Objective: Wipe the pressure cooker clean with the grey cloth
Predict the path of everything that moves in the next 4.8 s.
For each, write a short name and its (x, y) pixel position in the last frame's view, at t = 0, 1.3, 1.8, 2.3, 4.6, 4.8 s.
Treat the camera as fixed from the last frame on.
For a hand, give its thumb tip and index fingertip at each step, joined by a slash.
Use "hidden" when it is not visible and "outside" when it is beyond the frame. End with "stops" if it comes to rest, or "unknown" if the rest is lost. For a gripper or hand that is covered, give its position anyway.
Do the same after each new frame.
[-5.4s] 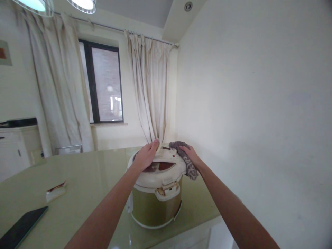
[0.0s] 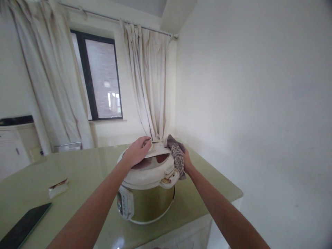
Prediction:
grey patterned cloth: (177, 155) (169, 145) (173, 136) (155, 145) (160, 140) (154, 139)
left hand: (150, 141)/(151, 139) (155, 143)/(153, 140) (153, 147)/(156, 140) (153, 151)/(154, 145) (143, 133)/(145, 134) (140, 131)/(138, 126)
right hand: (178, 150)/(175, 147) (160, 138)/(158, 138) (170, 124)/(169, 122) (143, 144)/(145, 128) (152, 137)/(152, 133) (147, 137)/(148, 128)

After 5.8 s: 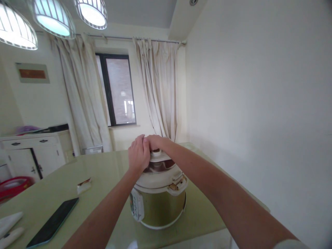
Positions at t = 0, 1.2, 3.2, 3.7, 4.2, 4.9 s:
grey patterned cloth: hidden (141, 155) (132, 180) (143, 188) (163, 190) (145, 195)
gold and white pressure cooker: (159, 188) (159, 188) (159, 188) (166, 185) (168, 188) (163, 188)
left hand: (145, 139)/(146, 137) (152, 143)/(154, 145) (136, 165)/(132, 166) (142, 184)/(137, 175) (183, 197)/(182, 180) (145, 197)/(153, 183)
right hand: (144, 149)/(141, 146) (147, 142)/(144, 132) (139, 143)/(144, 151) (151, 140)/(154, 146) (154, 148)/(158, 151) (149, 157)/(154, 149)

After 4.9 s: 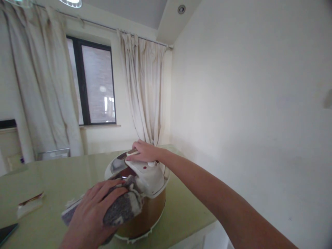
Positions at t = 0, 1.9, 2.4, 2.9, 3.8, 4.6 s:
grey patterned cloth: (115, 206) (122, 172) (127, 158) (137, 153) (150, 151) (163, 164)
gold and white pressure cooker: (138, 195) (132, 189) stops
left hand: (115, 208)/(126, 191) (128, 160)/(129, 151) (144, 149)/(147, 151) (152, 151)/(158, 150) (137, 155)/(144, 147) (141, 147)/(143, 147)

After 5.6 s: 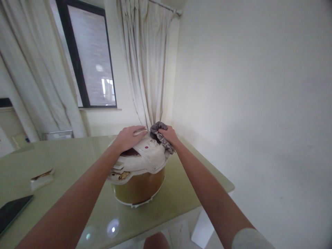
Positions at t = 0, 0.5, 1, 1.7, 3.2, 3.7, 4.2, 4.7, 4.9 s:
grey patterned cloth: (162, 136) (167, 174) (126, 153) (141, 158) (157, 171) (154, 141) (171, 166) (163, 178) (174, 155)
left hand: (146, 131)/(145, 129) (148, 131)/(147, 129) (134, 118)/(146, 128) (142, 125)/(147, 130) (147, 131)/(146, 127) (141, 126)/(144, 130) (144, 129)/(145, 127) stops
right hand: (158, 130)/(158, 131) (169, 168)/(170, 156) (123, 162)/(125, 146) (136, 156)/(137, 142) (154, 181)/(154, 157) (147, 133)/(149, 133) (173, 155)/(173, 150) (173, 169)/(172, 163) (178, 143)/(178, 136)

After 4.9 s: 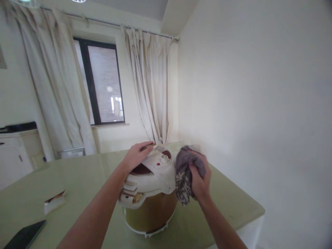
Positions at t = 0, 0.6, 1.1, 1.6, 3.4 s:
grey patterned cloth: (187, 172) (166, 147) (170, 153) (165, 147) (179, 156)
right hand: (190, 158)/(189, 150) (159, 143)/(158, 141) (160, 146)/(159, 143) (157, 141)/(157, 141) (175, 147)/(172, 144)

